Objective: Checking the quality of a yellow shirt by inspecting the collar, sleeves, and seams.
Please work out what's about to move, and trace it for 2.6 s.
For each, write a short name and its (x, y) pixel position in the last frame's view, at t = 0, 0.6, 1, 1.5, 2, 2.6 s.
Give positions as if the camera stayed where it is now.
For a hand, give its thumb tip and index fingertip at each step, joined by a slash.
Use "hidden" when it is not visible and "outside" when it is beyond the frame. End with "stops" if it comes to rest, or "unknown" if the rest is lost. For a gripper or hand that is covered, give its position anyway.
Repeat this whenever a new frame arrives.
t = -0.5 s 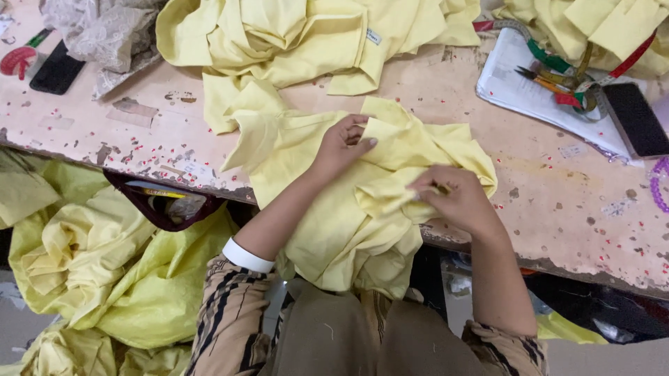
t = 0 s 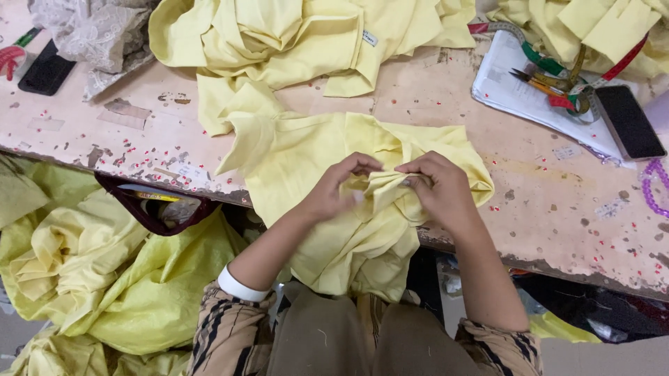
left hand: (374, 195)/(381, 171) (379, 145)/(383, 136) (374, 175)/(369, 169) (391, 216)/(385, 191) (349, 185)/(350, 175) (375, 162)/(363, 140)
right hand: (403, 179)/(401, 171) (405, 186)/(404, 180) (399, 202)/(392, 203) (411, 190)/(412, 177) (468, 180)/(469, 162) (422, 178)/(423, 173)

